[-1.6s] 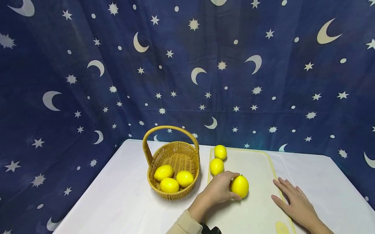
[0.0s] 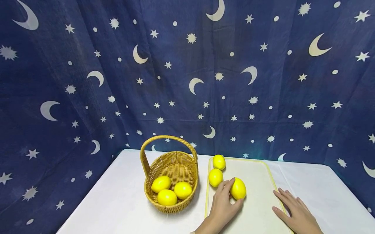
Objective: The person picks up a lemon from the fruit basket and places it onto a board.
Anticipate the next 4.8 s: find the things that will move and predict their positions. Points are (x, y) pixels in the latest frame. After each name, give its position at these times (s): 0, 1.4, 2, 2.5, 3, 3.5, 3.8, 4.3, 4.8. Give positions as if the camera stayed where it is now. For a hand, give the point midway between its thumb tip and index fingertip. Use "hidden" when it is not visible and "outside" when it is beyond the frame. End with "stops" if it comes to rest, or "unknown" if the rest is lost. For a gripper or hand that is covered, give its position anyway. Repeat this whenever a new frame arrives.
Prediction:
yellow lemon: (238, 189) (237, 188) (237, 187) (236, 187) (235, 186) (235, 184) stops
left hand: (241, 190) (238, 189) (238, 188) (237, 187) (236, 187) stops

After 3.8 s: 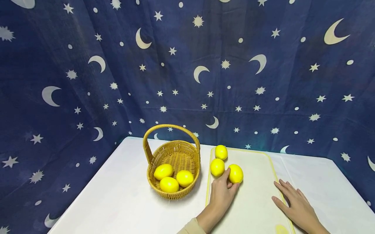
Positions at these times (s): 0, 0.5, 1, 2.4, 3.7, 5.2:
yellow lemon: (163, 172) (163, 172) (163, 172) (163, 172) (163, 172) (174, 165)
left hand: (236, 176) (236, 176) (235, 176) (233, 176) (172, 161) (178, 164)

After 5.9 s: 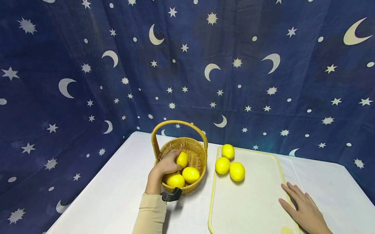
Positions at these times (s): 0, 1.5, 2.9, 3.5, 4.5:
yellow lemon: (182, 160) (189, 155) (218, 181) (229, 194) (223, 189)
left hand: (183, 158) (190, 155) (219, 184) (229, 198) (225, 191)

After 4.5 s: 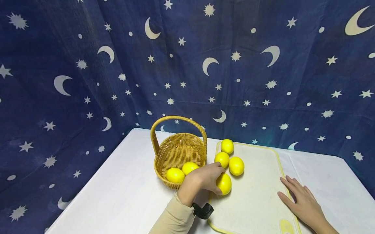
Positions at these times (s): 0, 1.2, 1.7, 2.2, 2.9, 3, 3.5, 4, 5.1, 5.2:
left hand: (224, 185) (223, 183) (222, 183) (222, 182) (221, 180) (221, 180) (222, 181) (220, 176) (192, 166) (191, 165)

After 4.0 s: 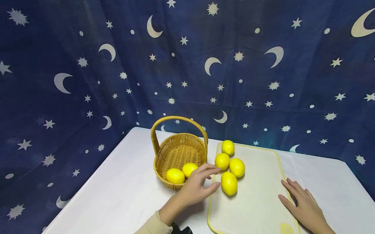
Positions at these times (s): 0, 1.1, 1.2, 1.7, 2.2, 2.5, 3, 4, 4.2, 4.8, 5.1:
yellow lemon: (190, 170) (190, 168) (190, 168) (190, 167) (190, 166) (191, 166) (191, 165) (224, 180) (221, 178) stops
left hand: (221, 177) (193, 167) (191, 165) (192, 167) (192, 165) (193, 165) (192, 165) (224, 181) (222, 180) stops

